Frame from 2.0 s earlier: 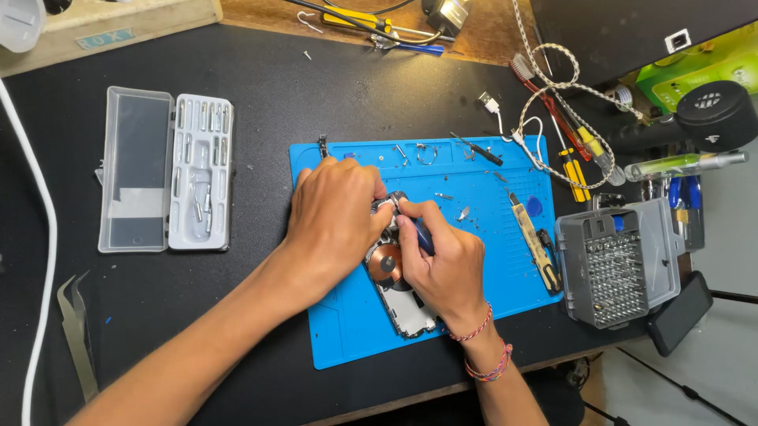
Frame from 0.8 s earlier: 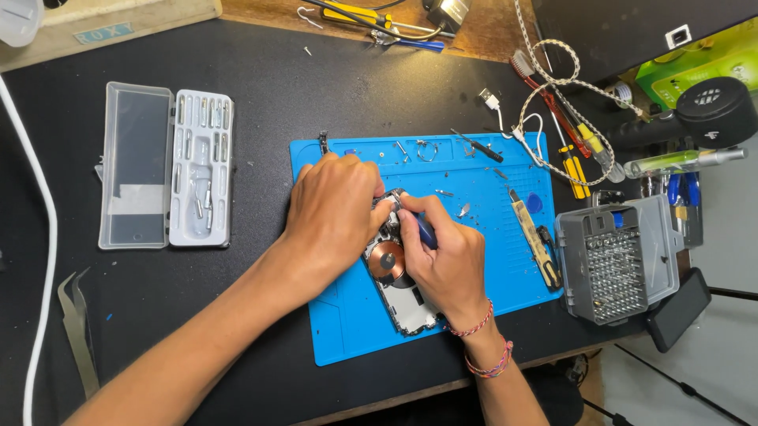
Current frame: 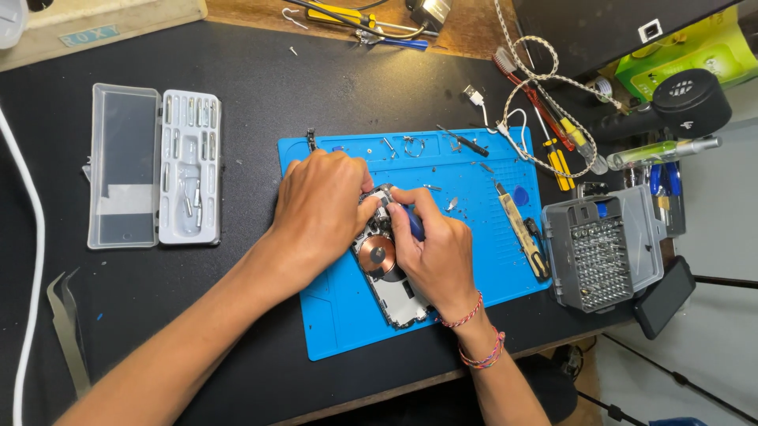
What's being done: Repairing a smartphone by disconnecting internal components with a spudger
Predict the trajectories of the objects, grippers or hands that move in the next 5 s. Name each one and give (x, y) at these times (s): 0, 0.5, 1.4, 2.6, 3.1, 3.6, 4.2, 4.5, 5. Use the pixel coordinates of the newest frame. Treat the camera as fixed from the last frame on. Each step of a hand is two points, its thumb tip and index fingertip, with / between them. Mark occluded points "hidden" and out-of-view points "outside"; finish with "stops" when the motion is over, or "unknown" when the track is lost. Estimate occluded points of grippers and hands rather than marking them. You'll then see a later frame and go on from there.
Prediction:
blue-handled precision tool: (413, 221) (413, 221) (414, 224) (415, 229) (411, 226) (416, 229) (416, 216) (422, 235) (420, 233)

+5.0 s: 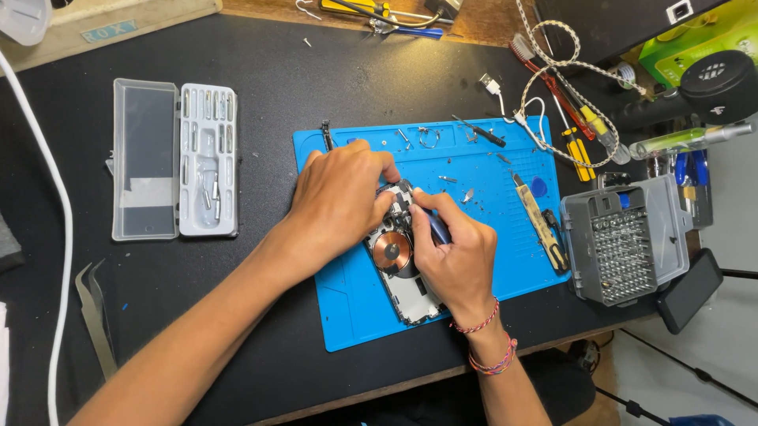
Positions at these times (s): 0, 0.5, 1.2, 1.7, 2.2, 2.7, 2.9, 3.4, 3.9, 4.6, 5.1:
blue-handled precision tool: (436, 224) (442, 204) (442, 231) (446, 227) (444, 222) (444, 221) (445, 227) (433, 226) (435, 227) (438, 228) (428, 210)
right hand: (415, 207)/(412, 205) (429, 185)/(427, 183) (420, 211)/(420, 204) (431, 209)/(422, 198) (427, 207)/(422, 201) (428, 206)/(424, 204) (428, 211)/(421, 207) (423, 210)/(418, 211) (423, 209)/(421, 212) (422, 208)/(419, 209) (410, 193)/(409, 193)

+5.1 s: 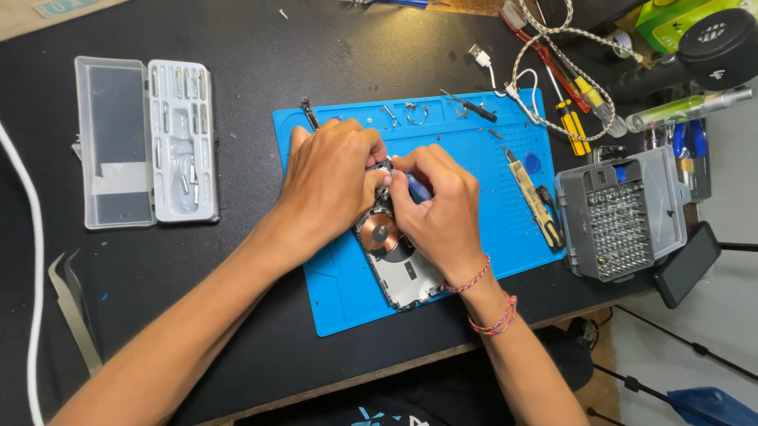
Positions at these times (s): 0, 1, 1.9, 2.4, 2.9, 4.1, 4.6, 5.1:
blue-handled precision tool: (416, 187) (430, 202) (419, 204) (430, 199) (420, 195) (422, 198) (424, 198) (430, 201)
left hand: (383, 179)/(377, 163) (382, 179)/(364, 167) stops
right hand: (397, 169)/(395, 170) (413, 184)/(407, 183) (409, 185)/(407, 198) (409, 182)/(408, 185) (410, 185)/(407, 196) (406, 180)/(403, 186) (402, 180)/(402, 180) (403, 186)/(402, 181)

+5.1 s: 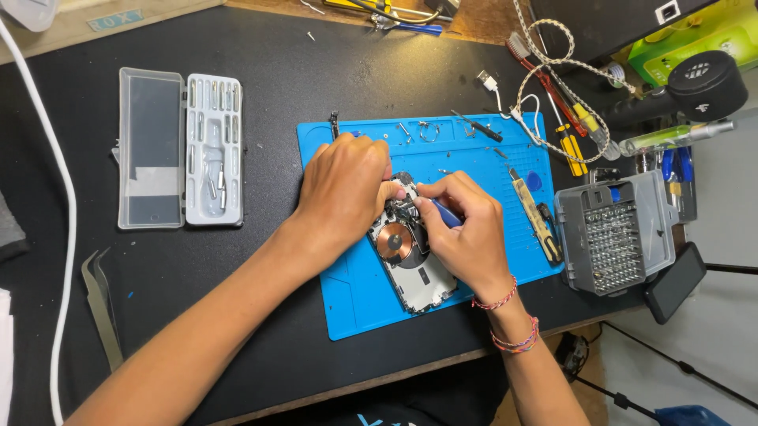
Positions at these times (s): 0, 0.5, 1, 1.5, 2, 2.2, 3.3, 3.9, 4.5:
blue-handled precision tool: (444, 213) (444, 214) (441, 214) (444, 206) (447, 208) (448, 209) (459, 199) stops
left hand: (398, 189)/(378, 181) (400, 188)/(379, 180) (400, 187)/(378, 181) (402, 189)/(379, 181) (402, 186)/(378, 179) (402, 187)/(380, 179) (394, 187)/(398, 184) (392, 189)/(398, 171) (396, 191)/(408, 164)
right hand: (418, 199)/(418, 194) (421, 196)/(423, 193) (422, 196)/(422, 193) (420, 190)/(420, 187) (421, 190)/(422, 187) (423, 191)/(421, 186) (436, 184)/(433, 178) (436, 185)/(432, 182) (429, 192)/(425, 178)

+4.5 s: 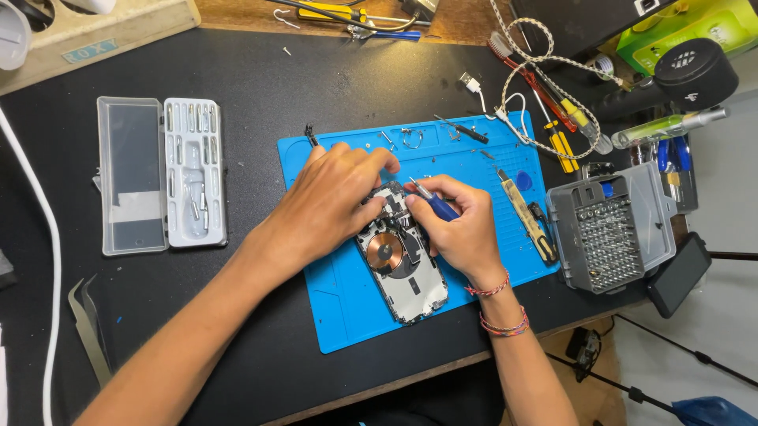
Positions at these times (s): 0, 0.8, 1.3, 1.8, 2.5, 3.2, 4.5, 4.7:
blue-handled precision tool: (438, 206) (434, 219) (427, 223) stops
left hand: (376, 203)/(386, 175) (375, 199)/(374, 192) (375, 198)/(374, 191) (373, 197)/(371, 193) (371, 195)/(373, 188) (372, 195)/(374, 190) (374, 199)/(367, 193) (373, 199)/(367, 193)
right hand: (410, 202)/(405, 188) (409, 204)/(409, 199) (406, 204)/(403, 205) (405, 207)/(406, 206) (405, 206)/(408, 202) (402, 204)/(405, 203) stops

